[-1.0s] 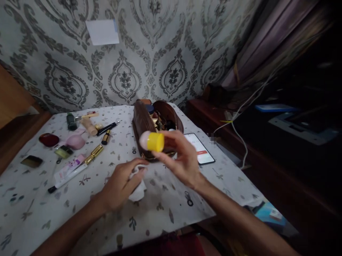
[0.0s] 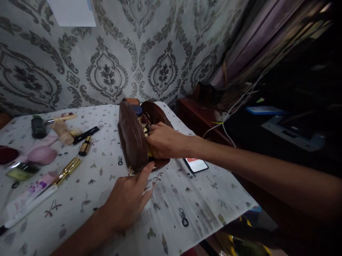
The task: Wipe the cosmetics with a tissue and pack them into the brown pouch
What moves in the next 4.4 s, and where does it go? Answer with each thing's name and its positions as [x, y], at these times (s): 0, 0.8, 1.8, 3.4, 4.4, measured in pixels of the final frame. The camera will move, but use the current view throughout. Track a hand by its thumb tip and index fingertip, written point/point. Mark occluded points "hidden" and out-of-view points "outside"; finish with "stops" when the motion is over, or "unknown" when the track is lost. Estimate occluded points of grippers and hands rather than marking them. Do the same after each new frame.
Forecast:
small jar with yellow cap: [150, 152] hidden [153, 153] [160, 150] hidden
left hand: [150, 184]/[154, 163] [148, 185]/[153, 163] [140, 166]/[148, 151] [146, 151]/[147, 162] [140, 179]/[152, 170]
right hand: [154, 152]/[153, 147] [151, 149]/[150, 147] [165, 157]/[162, 161] [168, 155]/[163, 154] [155, 152]/[159, 159]

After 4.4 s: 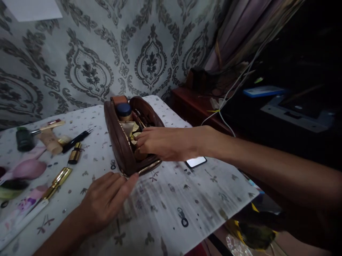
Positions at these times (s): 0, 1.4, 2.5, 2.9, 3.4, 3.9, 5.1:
white tissue: hidden hidden hidden [102, 220] [45, 236] hidden [73, 214]
small jar with beige lid: [64, 139] [64, 139] [64, 139] [64, 139] [64, 139] hidden [92, 179]
left hand: [127, 187]/[139, 175] [129, 177]/[138, 163] [128, 184]/[137, 167] [109, 228]/[110, 204] [38, 222]/[53, 201] [59, 139]/[61, 134] [82, 202]/[84, 181]
right hand: [144, 154]/[149, 161] [138, 127]/[139, 131] [129, 137]/[135, 141] [113, 186]/[101, 190] [73, 224]/[71, 232] [83, 217]/[81, 225] [77, 205]/[76, 204]

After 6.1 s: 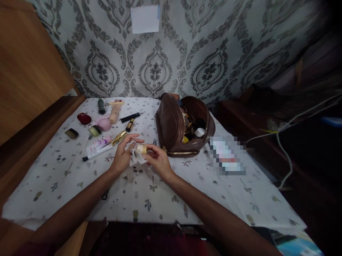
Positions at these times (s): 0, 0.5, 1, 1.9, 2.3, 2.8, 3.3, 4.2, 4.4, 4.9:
white tissue: [136, 156] [143, 168] [144, 168] [138, 164] [138, 165] [136, 166] [137, 166] [136, 160] [136, 160] [133, 146]
small jar with beige lid: [142, 149] [142, 155] [143, 154] [149, 146] [147, 152] [147, 154] [147, 152] [147, 153] [146, 154] [149, 148]
left hand: [137, 141]/[139, 136] [142, 148]/[145, 142] [141, 147]/[143, 142] [147, 153]/[144, 144] [148, 155]/[148, 147] [148, 157]/[147, 148] [148, 157]/[150, 146] [145, 151]/[141, 152] [147, 156]/[144, 155] [128, 134]/[131, 133]
right hand: [140, 155]/[141, 147] [145, 160]/[138, 150] [143, 160]/[140, 149] [149, 149]/[151, 144] [143, 157]/[147, 146] [145, 157]/[148, 142] [144, 157]/[146, 143] [142, 158]/[148, 149] [141, 161]/[147, 149] [147, 151]/[149, 145]

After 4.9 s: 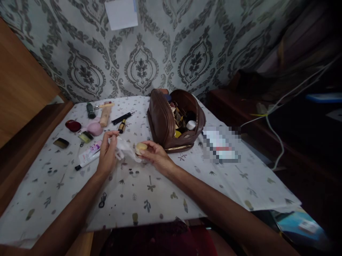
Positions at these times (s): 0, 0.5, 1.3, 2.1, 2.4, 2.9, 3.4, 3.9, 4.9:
white tissue: [125, 149] [138, 163] [135, 159] hidden hidden hidden hidden hidden hidden
small jar with beige lid: [141, 148] [140, 149] [139, 151] [193, 107] [179, 117] [179, 119] [179, 121] [178, 123] hidden
left hand: [118, 136]/[122, 135] [137, 149]/[144, 144] [138, 149]/[139, 159] [162, 132]/[177, 120] [164, 133]/[177, 123] [165, 133]/[179, 122] [166, 134]/[181, 121] [163, 135]/[180, 121] [162, 136]/[175, 122]
right hand: [139, 152]/[141, 145] [138, 158]/[138, 150] [136, 158]/[139, 148] [188, 115]/[186, 106] [179, 122]/[175, 119] [168, 127]/[166, 130] unknown

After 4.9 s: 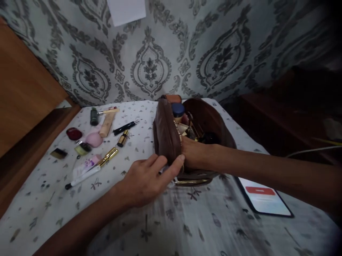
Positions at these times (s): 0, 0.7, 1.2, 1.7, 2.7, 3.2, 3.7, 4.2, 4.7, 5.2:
white tissue: hidden [83, 164] [60, 156] [75, 185] [123, 185] [132, 200] [123, 204] [121, 204] [119, 203] [122, 206]
small jar with black lid: [59, 154] [59, 154] [69, 160] [87, 171] [124, 193] [135, 178] [129, 181] [126, 180] [130, 180] [130, 184]
left hand: [162, 171]/[182, 155] [80, 162]/[86, 151] [62, 154]/[63, 148] [81, 179]/[85, 170] [126, 171]/[133, 175] [133, 193]/[134, 165] [130, 199]/[129, 167] [128, 191]/[128, 181] [123, 185]/[123, 188] [123, 191]/[127, 168]

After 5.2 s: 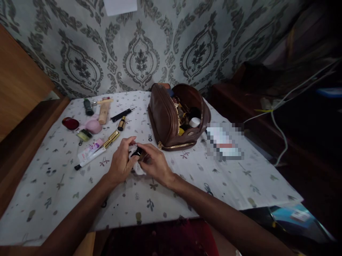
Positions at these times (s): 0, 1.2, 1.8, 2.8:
white tissue: [137, 164] [134, 157] [126, 155] hidden
small jar with black lid: [139, 153] [137, 152] [134, 155] [168, 159]
left hand: [137, 153]/[136, 139] [137, 150]/[136, 139] [126, 141]/[130, 140] unknown
right hand: [138, 161]/[133, 145] [135, 161]/[137, 149] [132, 167]/[131, 149] [169, 173]/[164, 143]

